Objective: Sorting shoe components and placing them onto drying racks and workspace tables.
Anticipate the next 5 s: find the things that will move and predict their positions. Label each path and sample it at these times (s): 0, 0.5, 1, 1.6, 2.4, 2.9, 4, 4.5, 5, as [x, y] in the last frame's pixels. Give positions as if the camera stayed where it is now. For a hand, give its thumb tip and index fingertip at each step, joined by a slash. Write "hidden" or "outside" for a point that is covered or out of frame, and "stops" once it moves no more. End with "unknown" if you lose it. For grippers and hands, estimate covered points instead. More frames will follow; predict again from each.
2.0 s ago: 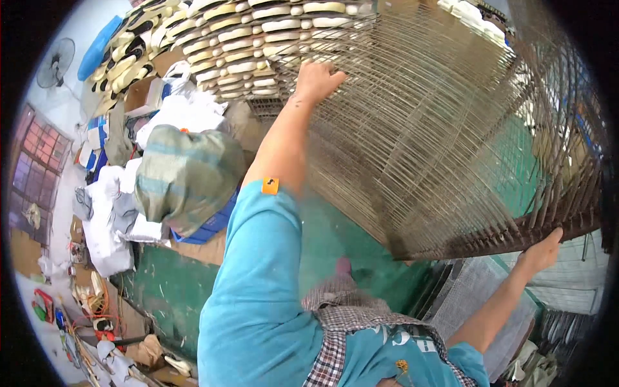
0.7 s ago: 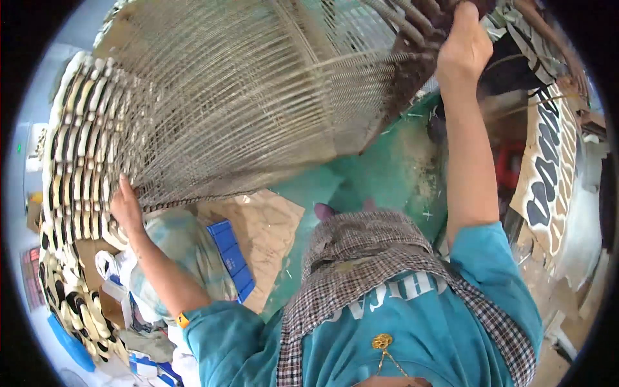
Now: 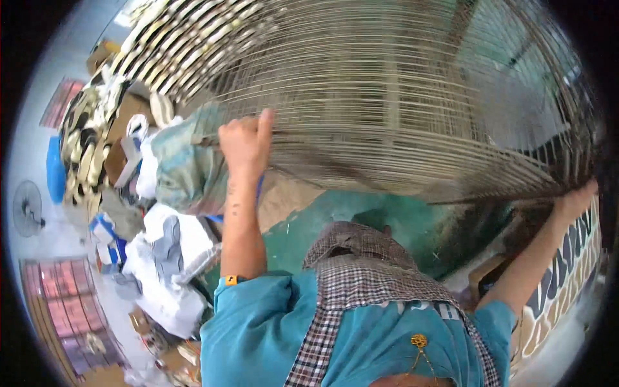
metal wire drying rack: [397, 106] [235, 189] [235, 189] [304, 232] [337, 180] stops
green striped sack in blue crate: [192, 164] [192, 164] [192, 164] [192, 164] [192, 164] [192, 164] [203, 171] [179, 157] [179, 157]
left hand: [269, 112]/[260, 133] [188, 230]/[184, 224] [194, 226]/[197, 224] [189, 219]/[192, 217] [208, 238]/[211, 238] [205, 226]/[208, 227] [204, 217]/[209, 217] [191, 225]/[195, 226] [219, 170]/[223, 166]
right hand: [588, 179]/[588, 172] [242, 231]/[227, 208] [235, 278]/[227, 270] [246, 345]/[250, 338] [225, 244]/[225, 240] [243, 215]/[246, 215] [232, 232]/[235, 229] [226, 194]/[229, 187] [167, 304]/[150, 297]

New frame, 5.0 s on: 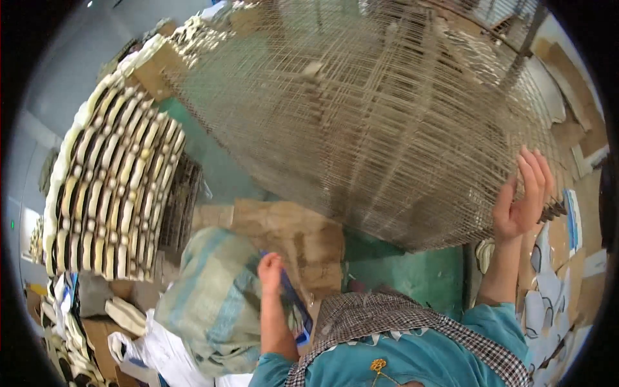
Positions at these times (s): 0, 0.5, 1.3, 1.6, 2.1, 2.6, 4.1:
metal wire drying rack: [372, 131] [364, 103] [379, 115] [358, 151] [364, 196] [340, 231] [404, 186]
left hand: [279, 258]/[277, 254] [198, 112]/[189, 105] [222, 64]/[219, 70] [224, 69]/[221, 75] [261, 170]/[249, 183] outside [407, 383]/[382, 367]
right hand: [519, 178]/[525, 157] [508, 139]/[509, 136] [512, 136]/[509, 139] [531, 151]/[532, 154] unknown

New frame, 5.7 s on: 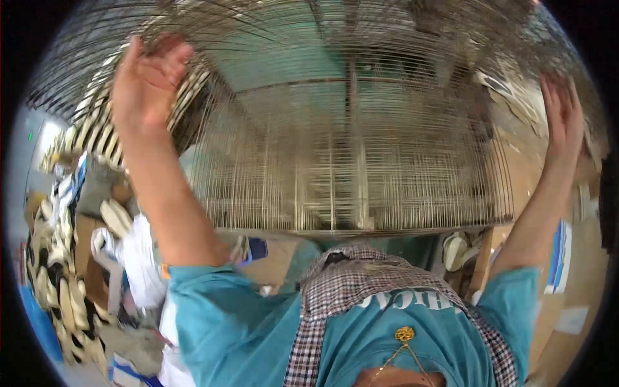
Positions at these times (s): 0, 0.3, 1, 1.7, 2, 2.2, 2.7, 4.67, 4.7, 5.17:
metal wire drying rack: [343, 126] [365, 103] [501, 95] [489, 91] [452, 66] [434, 57] [366, 60] [366, 102] [365, 97] [373, 89]
left hand: [131, 42]/[162, 39] outside outside unknown

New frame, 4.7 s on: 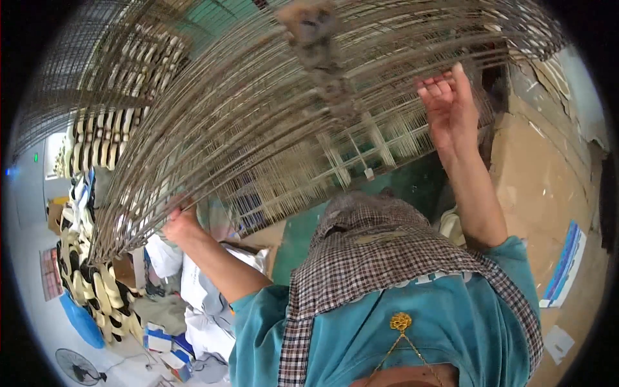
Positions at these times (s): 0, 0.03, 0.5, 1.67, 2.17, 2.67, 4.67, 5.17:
metal wire drying rack: [290, 106] [287, 100] [280, 95] [307, 137] [344, 119] [345, 140] [317, 93] [324, 113]
left hand: [156, 207]/[158, 199] [152, 204]/[153, 194] [48, 116]/[58, 97] [312, 213]/[318, 211] [320, 211]/[330, 209] [323, 225]/[334, 222] [219, 74]/[185, 81] unknown
right hand: [466, 73]/[448, 76] [465, 66]/[447, 68] [508, 51]/[495, 47] [392, 188]/[383, 184] [401, 191]/[393, 186] [396, 188]/[391, 183] [374, 137]/[367, 136] [405, 206]/[403, 207]

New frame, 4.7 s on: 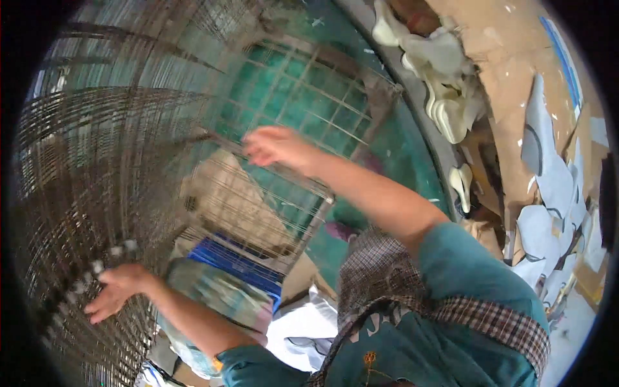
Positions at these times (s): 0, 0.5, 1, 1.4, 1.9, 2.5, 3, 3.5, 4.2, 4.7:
metal wire drying rack: [184, 155] [216, 153] [241, 124] [157, 176] [157, 278] [135, 127] stops
gray fabric shoe upper: [538, 131] [538, 131] [538, 131] [538, 131] [538, 131] [538, 131] [538, 131] [546, 127] [264, 199] [279, 103]
gray fabric shoe upper: [553, 179] [553, 179] [553, 179] [553, 179] [553, 179] [553, 179] [553, 179] [588, 183] [491, 114] [321, 55]
right hand: [258, 139]/[253, 144] [366, 140]/[366, 142] [364, 133]/[364, 137] [162, 103]/[187, 91] [217, 76]/[226, 71] [462, 246]/[462, 238] [558, 230]/[555, 227] [598, 192]/[597, 187] [523, 110]/[520, 93] [333, 55]/[339, 47]

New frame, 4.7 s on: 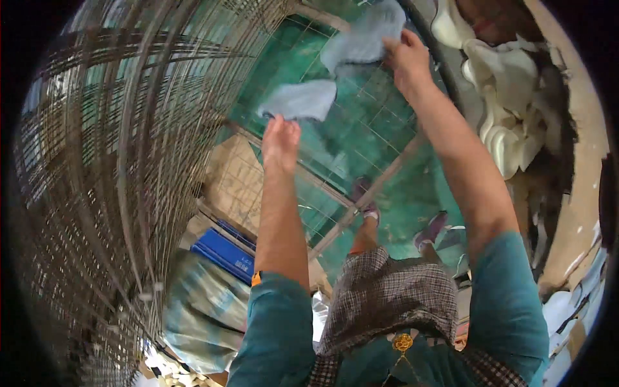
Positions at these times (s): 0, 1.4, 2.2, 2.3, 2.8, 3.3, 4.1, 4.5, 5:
gray fabric shoe upper: [300, 101] [350, 50] stops
gray fabric shoe upper: [366, 39] [290, 86] [318, 90] stops
gray fabric shoe upper: [558, 321] [558, 321] [558, 321] [558, 321] [560, 309] [527, 310] [240, 177] [244, 160] [244, 160]
gray fabric shoe upper: [525, 361] [525, 361] [525, 361] [525, 361] [532, 334] [530, 360] [291, 131] [272, 124] [272, 124]
left hand: [279, 117]/[280, 119] [361, 236]/[367, 225] [442, 277]/[441, 274] [474, 299]/[472, 297] [558, 318]/[560, 319] [532, 360]/[539, 352] [240, 201]/[241, 191] [277, 190]/[285, 186] [379, 241]/[378, 230]
right hand: [383, 42]/[392, 32] [304, 76]/[301, 74] [532, 315]/[539, 305] [547, 330]/[551, 324] [544, 329]/[547, 321] [532, 371]/[539, 364] [310, 135]/[318, 126] [345, 164]/[348, 161] [468, 284]/[471, 275]

